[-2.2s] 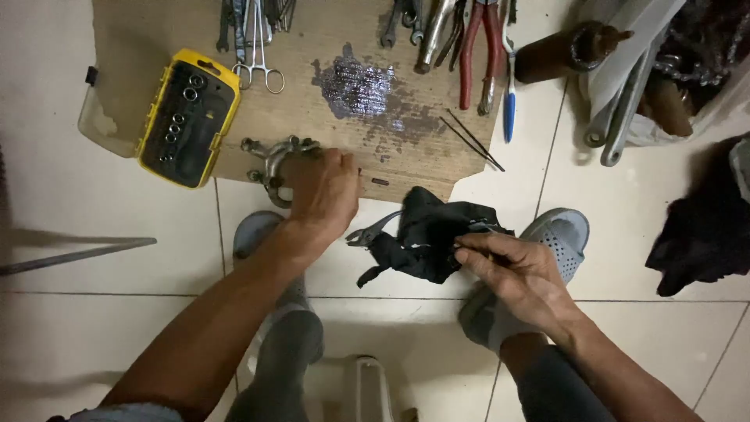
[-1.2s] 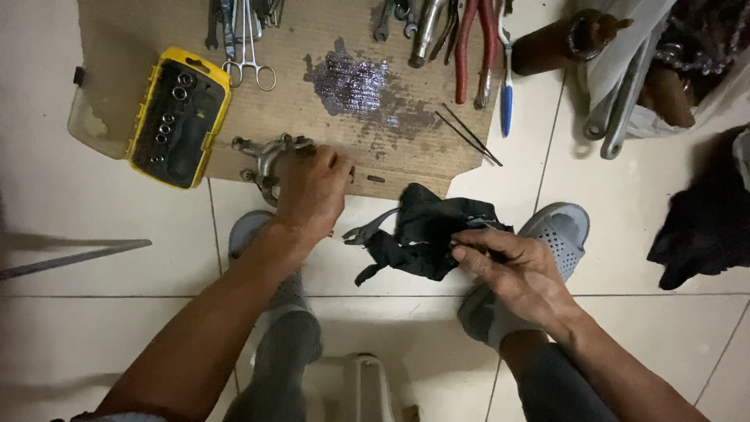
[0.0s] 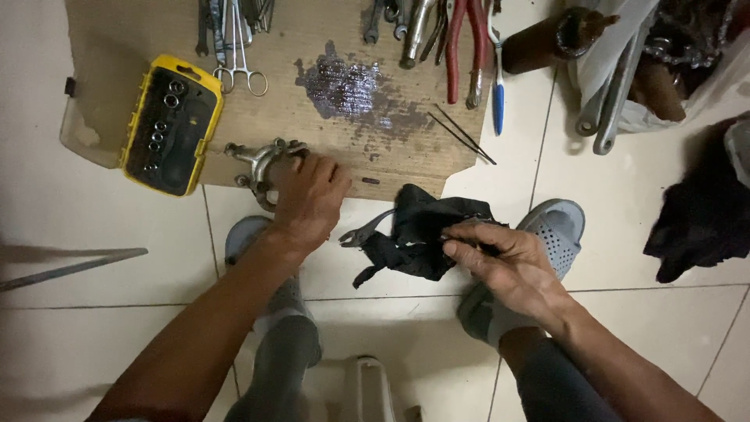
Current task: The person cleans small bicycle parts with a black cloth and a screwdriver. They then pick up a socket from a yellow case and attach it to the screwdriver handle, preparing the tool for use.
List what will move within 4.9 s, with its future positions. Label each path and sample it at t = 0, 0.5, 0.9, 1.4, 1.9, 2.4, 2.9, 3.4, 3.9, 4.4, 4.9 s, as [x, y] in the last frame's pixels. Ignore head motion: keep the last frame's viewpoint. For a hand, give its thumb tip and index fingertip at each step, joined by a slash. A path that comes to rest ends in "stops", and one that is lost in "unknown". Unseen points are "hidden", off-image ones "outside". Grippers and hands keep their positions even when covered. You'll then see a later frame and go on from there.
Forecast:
black and yellow screwdriver handle: [480, 246] [485, 235] [485, 240] [487, 240] [493, 235] [498, 234] [494, 236] [488, 243] [487, 244] [471, 253] [474, 247]
small dark screwdriver bit: hidden [426, 213] [436, 227] [443, 225] [447, 216] [425, 200] [448, 222] [445, 226] [444, 230] [432, 243] [430, 232]
left hand: [347, 178]/[340, 183] [413, 209]/[424, 198] [425, 226]/[439, 211] [433, 224]/[440, 200] [436, 228]/[441, 206] [421, 208]/[428, 195] [430, 225]/[443, 213] [434, 226]/[440, 199] [432, 229]/[437, 228] [422, 240]/[426, 242] [335, 197]/[328, 183]
right hand: [448, 244]/[443, 234] [458, 234]/[449, 219] [459, 239]/[448, 223] [458, 241]/[448, 225] [461, 234]/[454, 219] [469, 232]/[461, 216] [463, 237]/[458, 218] [460, 243]/[453, 222] [455, 246]/[446, 227] [445, 257]/[433, 237] [447, 252]/[439, 229]

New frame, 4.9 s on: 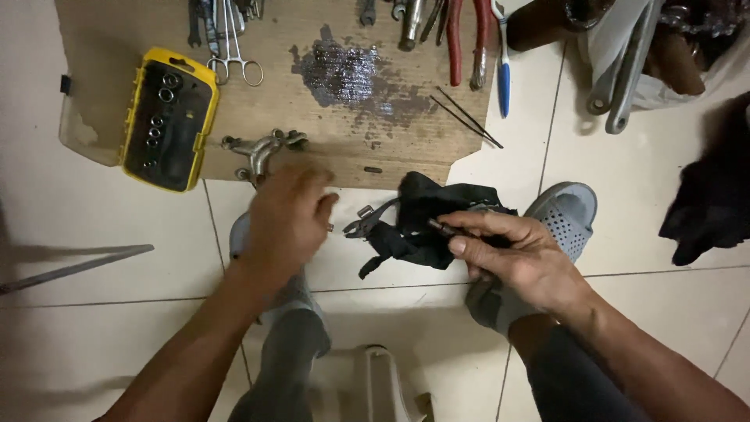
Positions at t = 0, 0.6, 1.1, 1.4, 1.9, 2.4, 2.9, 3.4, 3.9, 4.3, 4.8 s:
black and yellow screwdriver handle: [480, 238] [483, 239] [481, 238] [475, 240] [467, 243] [460, 251] [461, 251] [467, 248] [464, 247] [493, 243] [488, 239]
small dark screwdriver bit: [435, 224] [439, 224] [438, 222] [429, 225] [425, 230] [422, 241] [427, 239] [431, 239] [389, 204] [369, 187] hidden
small silver socket: [364, 211] hidden hidden hidden [392, 218] [409, 235] [413, 234] [407, 234] [401, 235] hidden hidden
left hand: [337, 190]/[329, 176] [359, 207]/[354, 207] [363, 220]/[360, 219] [367, 221]/[364, 222] [386, 223]/[392, 211] [407, 236]/[416, 224] [412, 234]/[413, 233] [412, 228]/[416, 227] [420, 231]/[418, 231] [362, 184]/[356, 187] [356, 170]/[353, 173]
right hand: [452, 244]/[444, 220] [455, 248]/[447, 221] [455, 247]/[449, 222] [448, 250]/[441, 224] [442, 250]/[437, 225] [437, 258]/[425, 238] [445, 251]/[426, 240] [446, 249]/[428, 238] [444, 249]/[429, 245] [462, 250]/[442, 233] [459, 246]/[455, 216]

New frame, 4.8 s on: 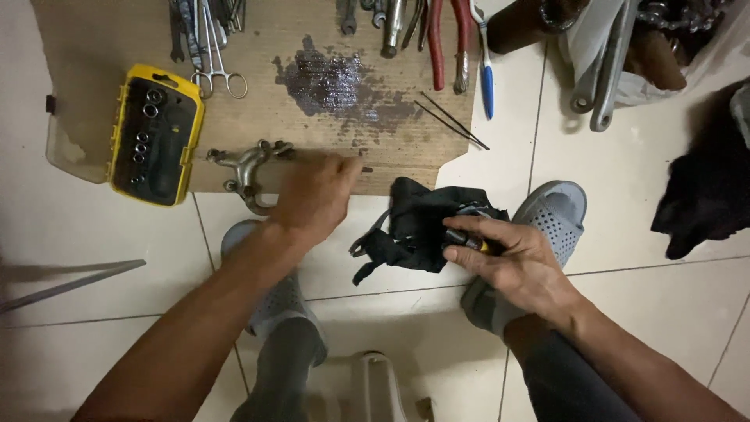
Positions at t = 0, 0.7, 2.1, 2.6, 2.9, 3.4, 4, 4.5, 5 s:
black and yellow screwdriver handle: [476, 243] [460, 224] [472, 235] [472, 226] [468, 239] [449, 255] [461, 234] [460, 228] [448, 231]
small dark adapter bit: [366, 170] [407, 210] [423, 230] [424, 224] [425, 228] [412, 243] [413, 233] [415, 224] [397, 228]
left hand: [345, 178]/[342, 181] [401, 207]/[398, 208] [406, 217]/[413, 224] [406, 218]/[411, 218] [408, 226]/[412, 221] [408, 231]/[415, 245] [406, 236]/[409, 232] [404, 223]/[418, 218] [391, 214]/[405, 220]
right hand: [447, 251]/[443, 221] [425, 221]/[434, 226] [432, 241]/[439, 247] [434, 231]/[439, 240] [433, 228]/[436, 239] [423, 246]/[427, 256] [427, 242]/[430, 245] [426, 224]/[429, 224] [405, 229]/[408, 231]

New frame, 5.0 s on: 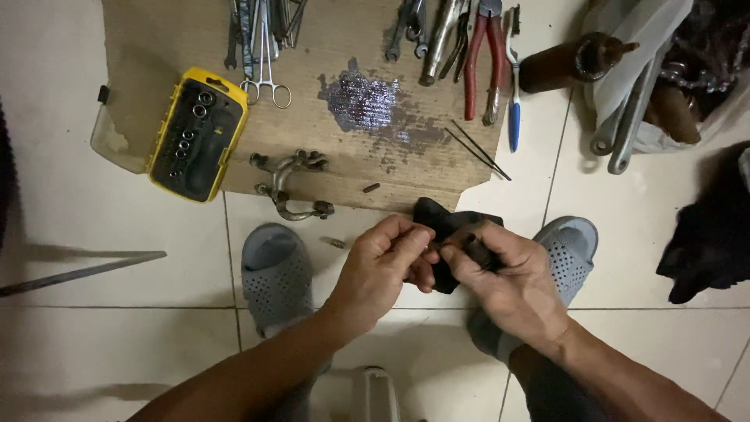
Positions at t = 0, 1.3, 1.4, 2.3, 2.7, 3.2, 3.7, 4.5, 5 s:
black and yellow screwdriver handle: [480, 253] [451, 246] [444, 247] [430, 240] [424, 241] [427, 244] [426, 244] [434, 260] [496, 388]
left hand: [422, 232]/[433, 238] [398, 237]/[403, 243] [397, 231]/[398, 243] [376, 238]/[384, 243] [380, 238]/[386, 244] [382, 244]/[384, 251] [373, 245]/[380, 249] [385, 267]/[389, 271] [385, 364]/[392, 362]
right hand: [439, 247]/[442, 249] [418, 251]/[421, 253] [412, 250]/[418, 258] [401, 248]/[407, 253] [397, 248]/[401, 252] [397, 251]/[403, 258] [396, 251]/[400, 259] [404, 272]/[410, 269] [469, 387]/[453, 362]

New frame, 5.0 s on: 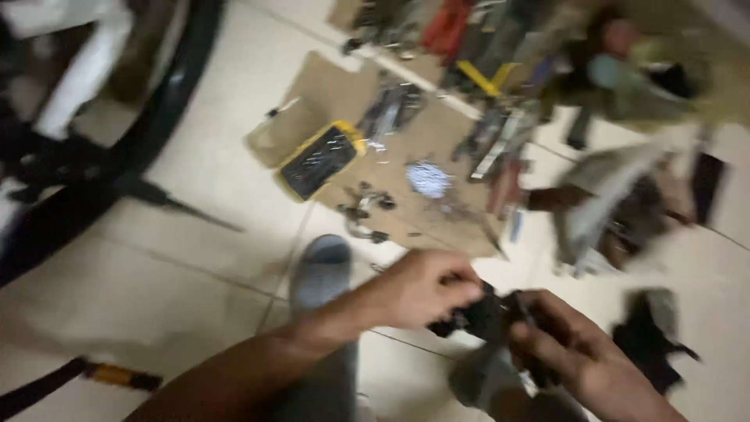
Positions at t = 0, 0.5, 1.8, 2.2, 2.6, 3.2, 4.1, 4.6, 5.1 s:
black and yellow screwdriver handle: [530, 334] outside outside outside outside outside outside outside outside
left hand: [476, 290]/[476, 295] outside outside outside outside outside outside outside outside
right hand: [514, 329]/[500, 321] outside outside outside outside outside outside outside outside

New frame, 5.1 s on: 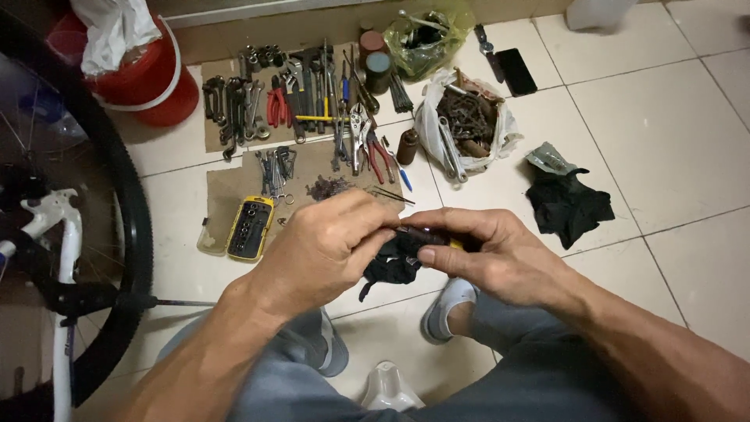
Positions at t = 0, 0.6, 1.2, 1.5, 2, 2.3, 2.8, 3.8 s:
small dark adapter bit: [397, 229] [390, 231] [391, 233] [397, 232] [400, 236] [401, 235] [409, 220] [407, 216]
small silver socket: [374, 224] [370, 230] [367, 229] [378, 229] [385, 234] [390, 232] [393, 216] [387, 219]
left hand: [387, 228]/[402, 217] [390, 238]/[397, 219] [391, 241]/[400, 230] [396, 246]/[399, 219] [386, 232]/[392, 232] [388, 236]/[389, 239] [403, 226]/[403, 211] [411, 228]/[398, 205]

